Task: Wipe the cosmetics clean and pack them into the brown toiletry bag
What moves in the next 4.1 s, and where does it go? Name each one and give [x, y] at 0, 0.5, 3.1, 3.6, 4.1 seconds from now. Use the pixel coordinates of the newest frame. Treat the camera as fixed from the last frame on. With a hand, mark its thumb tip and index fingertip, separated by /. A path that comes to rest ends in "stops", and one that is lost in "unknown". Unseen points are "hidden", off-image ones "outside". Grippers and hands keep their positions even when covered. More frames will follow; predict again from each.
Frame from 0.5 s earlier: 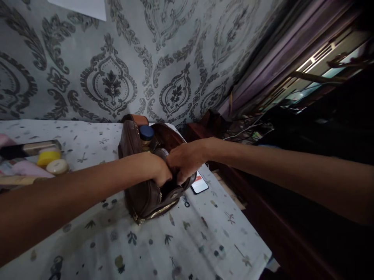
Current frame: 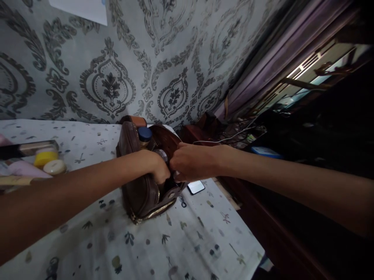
right hand: [176, 177]/[180, 173] [180, 177]/[182, 176] [183, 176]/[184, 182] [182, 175]/[184, 182] [178, 176]/[179, 180]

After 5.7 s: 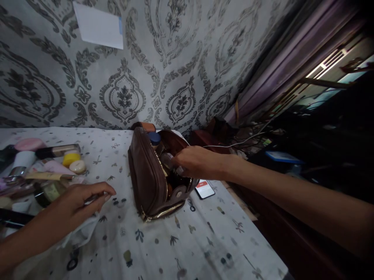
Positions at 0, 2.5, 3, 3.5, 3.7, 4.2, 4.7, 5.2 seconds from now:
white cleaning wipe: [82, 232] hidden hidden [142, 168] [129, 222] [36, 159] [31, 167] [25, 176]
beige foundation bottle with black cap: [58, 151] [58, 151] [58, 151] [58, 151] [58, 151] [61, 150] [63, 149] [54, 171]
small amber-yellow cosmetic container: [169, 192] hidden hidden hidden [167, 210] hidden hidden hidden
right hand: [183, 171]/[177, 168] [183, 168]/[177, 167] [181, 169]/[178, 166] [167, 185]/[158, 173] [117, 256]/[109, 233] [69, 270]/[65, 259] [81, 263]/[72, 264] [98, 238]/[84, 228]

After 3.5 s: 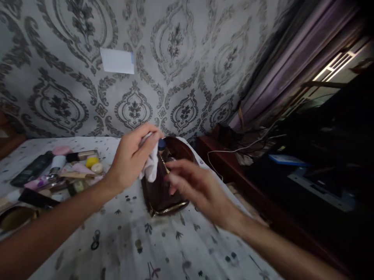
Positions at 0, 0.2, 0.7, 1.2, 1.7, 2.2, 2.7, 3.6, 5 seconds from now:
white cleaning wipe: [150, 162] [141, 202] [72, 159] [69, 165] [66, 171] [84, 231] [62, 239] [59, 276] [62, 273]
beige foundation bottle with black cap: [82, 156] [82, 156] [84, 155] [85, 154] [84, 169] [86, 202] [89, 250] [86, 269] [89, 276]
left hand: [161, 138]/[164, 143] [137, 190]/[148, 186] [77, 157]/[80, 161] [80, 158]/[80, 153] [60, 175]/[75, 166] [87, 234]/[91, 216] [72, 223]/[81, 207] [64, 231]/[72, 242] [75, 254]/[84, 248]
right hand: [168, 173]/[162, 167] [135, 216]/[128, 208] [99, 236]/[94, 232] [106, 234]/[99, 237] [118, 216]/[106, 213] [101, 256]/[107, 230] [91, 270]/[99, 240] outside/[85, 268] outside

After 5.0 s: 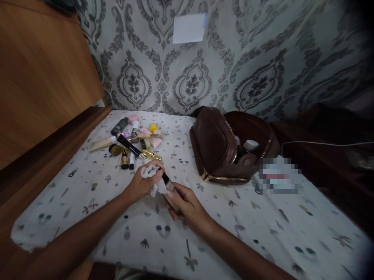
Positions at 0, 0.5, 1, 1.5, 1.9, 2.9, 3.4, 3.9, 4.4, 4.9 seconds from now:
white cleaning wipe: [154, 179] [158, 180] [153, 176] [153, 175] [153, 176] [149, 181] [160, 176] [174, 197] [174, 190] [166, 181]
beige foundation bottle with black cap: [170, 187] [168, 181] [171, 184] [172, 191] [171, 192] [173, 191] [172, 189] [174, 180] [173, 178] [175, 187]
left hand: [164, 170]/[163, 174] [167, 173]/[166, 170] [164, 170]/[164, 167] [163, 167]/[163, 168] [165, 167]/[165, 169] [162, 167]/[167, 173] [168, 171]/[166, 167] [180, 203]/[169, 159] [178, 194]/[169, 160] [171, 181]/[170, 163]
right hand: [165, 189]/[167, 199] [165, 192]/[166, 189] [171, 187]/[165, 180] [171, 186]/[165, 184] [170, 189]/[165, 185] [175, 181]/[166, 193] [176, 180]/[170, 178] [177, 178]/[173, 176] [179, 178]/[175, 176] [177, 179]/[175, 179]

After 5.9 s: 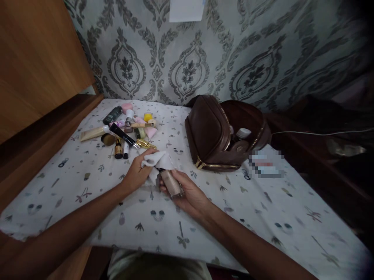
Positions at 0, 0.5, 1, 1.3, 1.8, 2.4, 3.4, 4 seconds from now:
white cleaning wipe: [156, 163] [170, 185] [164, 169] [168, 170] [156, 169] [163, 165] [167, 180] [175, 195]
beige foundation bottle with black cap: [169, 181] [171, 167] [171, 172] [172, 171] [173, 170] [177, 164] [174, 170] [185, 162]
left hand: [159, 158]/[163, 156] [170, 185]/[164, 149] [169, 173]/[166, 153] [176, 189]/[162, 147] [158, 163]/[155, 157] [166, 166]/[164, 147] [164, 172]/[174, 169] [175, 193]/[186, 194]
right hand: [170, 168]/[164, 172] [174, 161]/[170, 161] [172, 165]/[169, 165] [173, 163]/[170, 161] [175, 163]/[174, 159] [175, 164]/[177, 153] [173, 164]/[172, 164] [189, 157]/[182, 158]

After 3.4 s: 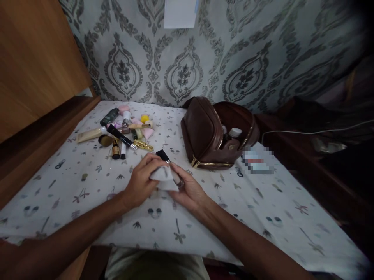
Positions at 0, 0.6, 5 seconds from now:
white cleaning wipe: [164, 177] [171, 192] hidden
beige foundation bottle with black cap: [170, 168] [180, 160] hidden
left hand: [161, 170]/[170, 167] [171, 190]/[182, 190] unknown
right hand: [169, 163]/[169, 163] [183, 155]/[178, 156] [268, 141]/[246, 133]

